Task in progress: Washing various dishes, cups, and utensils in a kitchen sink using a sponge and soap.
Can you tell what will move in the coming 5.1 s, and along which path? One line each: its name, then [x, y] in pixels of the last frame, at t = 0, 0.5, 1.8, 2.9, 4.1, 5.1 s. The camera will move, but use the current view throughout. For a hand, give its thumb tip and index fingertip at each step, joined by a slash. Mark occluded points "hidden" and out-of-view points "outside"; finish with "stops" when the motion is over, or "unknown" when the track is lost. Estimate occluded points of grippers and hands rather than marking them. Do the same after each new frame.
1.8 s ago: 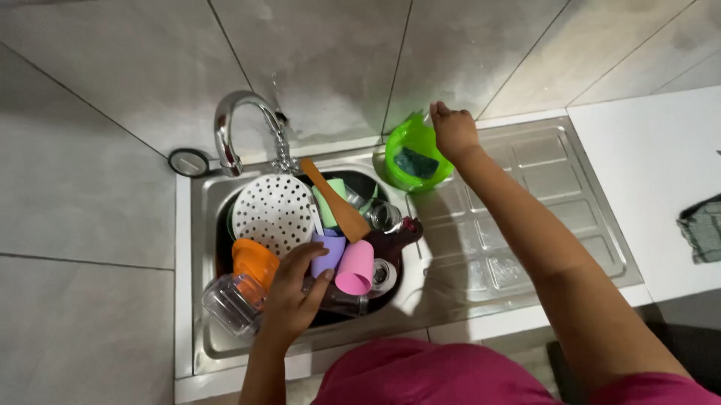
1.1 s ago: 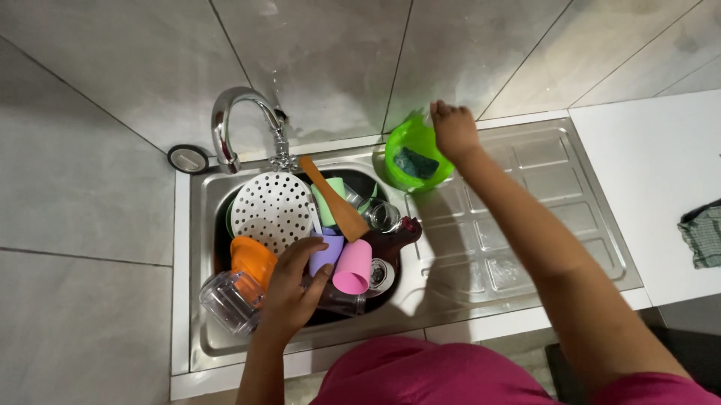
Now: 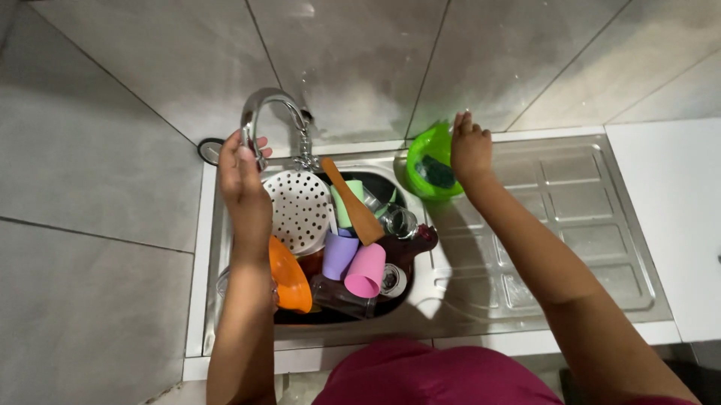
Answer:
chrome swivel faucet: [266, 104] [297, 124] [300, 123] [297, 128] stops
left hand: [260, 150]/[252, 130] [309, 137]/[320, 139] [302, 156]/[287, 145] [332, 244]/[330, 233] [321, 191]/[314, 187] [296, 161]/[313, 162]
right hand: [462, 143]/[461, 113] [462, 137]/[461, 108] [467, 145]/[456, 112] [447, 154]/[441, 138] [429, 157]/[435, 160] [442, 125]/[455, 128]

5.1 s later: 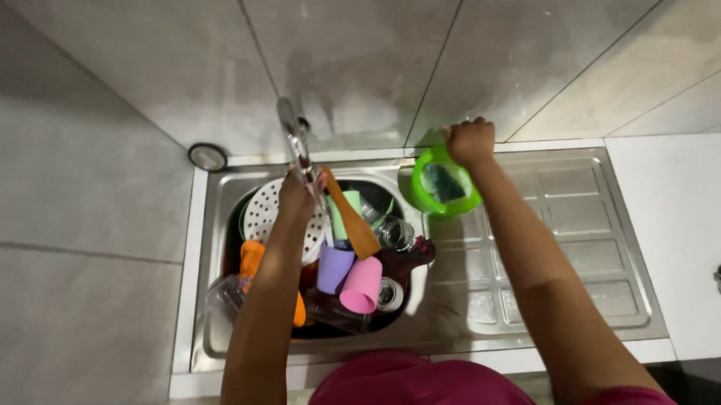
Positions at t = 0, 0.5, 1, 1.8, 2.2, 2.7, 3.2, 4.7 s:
left hand: [293, 163]/[310, 164] [298, 171]/[306, 167] [302, 171]/[309, 168] [296, 167]/[305, 166] [296, 166]/[305, 167] [293, 165]/[300, 165] [300, 172]/[304, 169] [400, 256]/[399, 218]
right hand: [444, 129]/[457, 132] [447, 115]/[445, 129] [446, 116]/[451, 129] [445, 118]/[449, 135] [452, 116]/[449, 132] stops

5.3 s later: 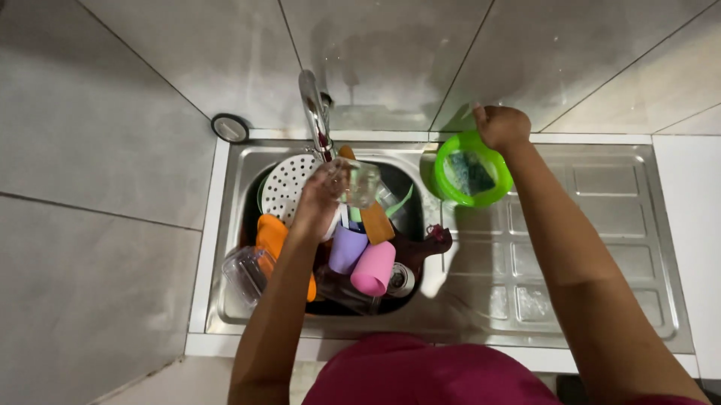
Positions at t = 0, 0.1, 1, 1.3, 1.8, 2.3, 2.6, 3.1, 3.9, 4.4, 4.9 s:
clear drinking glass: [355, 183] [342, 183] [330, 233] [325, 251] [349, 250] [381, 245] [373, 241] [376, 234] [370, 227] [394, 251] [426, 244]
green and yellow sponge: [469, 172] [469, 172] [467, 167] [463, 160] [457, 161] [382, 231] [370, 232] [395, 210] [386, 236] [413, 214] [436, 199]
left hand: [324, 172]/[338, 163] [308, 170]/[329, 166] [301, 214]/[336, 210] [296, 227]/[336, 225] [314, 229]/[358, 231] [361, 223]/[384, 232] [354, 221]/[374, 219] [358, 223]/[383, 220] [360, 227]/[381, 221] [381, 254]/[409, 237] [451, 263]/[433, 227]
right hand: [475, 105]/[483, 119] [476, 106]/[484, 121] [458, 177]/[461, 154] [464, 161]/[469, 145] [453, 162]/[457, 148] [386, 244]/[373, 219] [369, 254]/[361, 225] [393, 236]/[395, 202] [390, 260]/[378, 227] [421, 245]/[420, 202] [432, 203]/[434, 212]

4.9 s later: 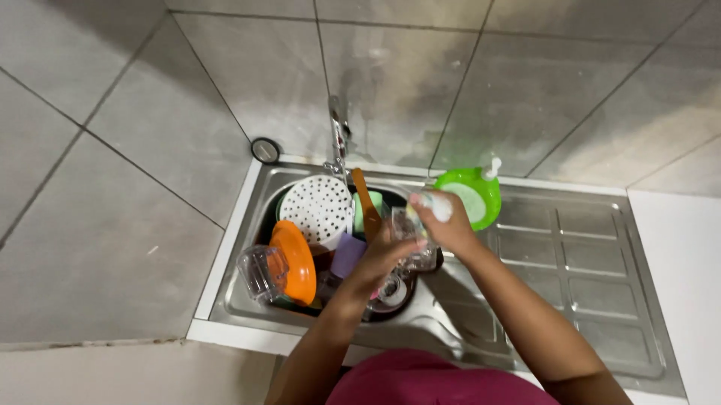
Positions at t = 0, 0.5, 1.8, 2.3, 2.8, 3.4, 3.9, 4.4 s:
clear drinking glass: [410, 236] [387, 219] [403, 256] [397, 248] [404, 250] [403, 241] [414, 238] [393, 237]
green and yellow sponge: [422, 206] [409, 211] [418, 212] [402, 236] [403, 243] [406, 241] [424, 236] [420, 232]
left hand: [425, 241]/[416, 221] [383, 215]/[392, 206] [398, 253]/[414, 240] [411, 279]/[398, 221] [414, 286]/[404, 224] [412, 272]/[401, 208] [412, 272]/[415, 208] [398, 235]/[401, 221]
right hand: [416, 200]/[419, 212] [409, 223]/[410, 189] [411, 200]/[412, 218] [412, 248]/[398, 229] [415, 240]/[404, 215] [415, 257]/[408, 244] [408, 255]/[408, 245] [418, 217]/[425, 203]

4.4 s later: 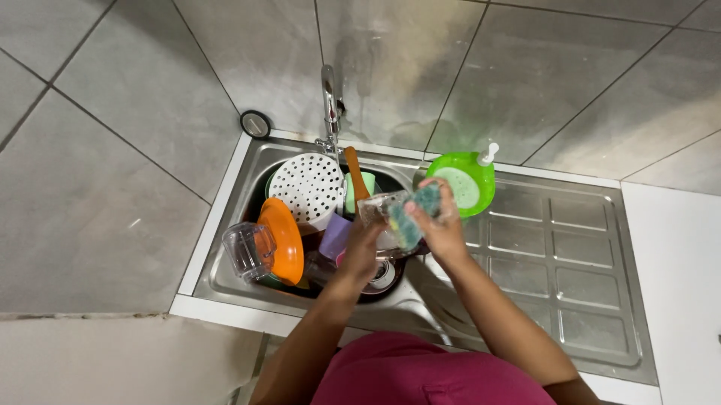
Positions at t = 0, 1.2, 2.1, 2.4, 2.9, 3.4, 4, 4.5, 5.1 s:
clear drinking glass: [385, 218] [406, 232] [392, 219] [393, 217] [402, 224] [377, 209] [386, 216] [383, 210] [392, 196]
green and yellow sponge: [412, 215] [419, 195] [408, 198] [414, 194] [429, 174] [402, 204] [410, 200] [408, 203] [418, 147]
left hand: [390, 216]/[394, 202] [398, 225]/[408, 219] [383, 222]/[396, 216] [382, 218]/[404, 211] [409, 221]/[412, 210] [374, 202]/[390, 204] [378, 211]/[396, 206] [366, 197]/[395, 197] [396, 195]/[404, 199]
right hand: [412, 199]/[420, 186] [415, 189]/[415, 203] [410, 191]/[401, 174] [407, 203]/[410, 178] [418, 177]/[411, 175] [408, 212]/[401, 169] [415, 205]/[406, 170] [412, 207]/[403, 178] [414, 156]/[416, 149]

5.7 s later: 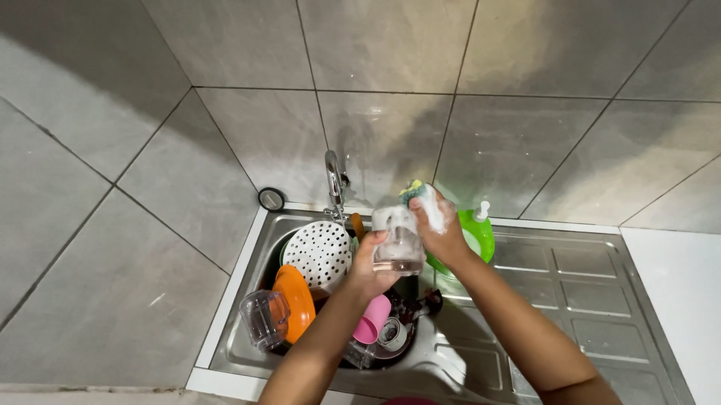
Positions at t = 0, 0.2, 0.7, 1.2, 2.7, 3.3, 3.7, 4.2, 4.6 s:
clear drinking glass: [398, 240] [385, 239] [410, 257] [390, 249] [408, 281] [416, 289] [412, 280] [404, 266] [391, 259]
green and yellow sponge: [415, 194] [398, 231] [420, 213] [419, 251] [411, 262] [411, 280] [417, 266] [410, 268] [448, 250]
left hand: [385, 234]/[407, 226] [373, 231]/[397, 222] [417, 260]/[415, 242] [392, 253]/[399, 243] [421, 312]/[412, 261] [419, 323]/[414, 261] [415, 305]/[410, 252] [404, 293]/[399, 239] [401, 289]/[387, 237]
right hand: [410, 204]/[407, 196] [399, 234]/[398, 208] [416, 220]/[416, 223] [421, 258]/[417, 241] [409, 262]/[410, 245] [415, 285]/[408, 253] [418, 272]/[412, 244] [414, 277]/[405, 273] [448, 254]/[444, 250]

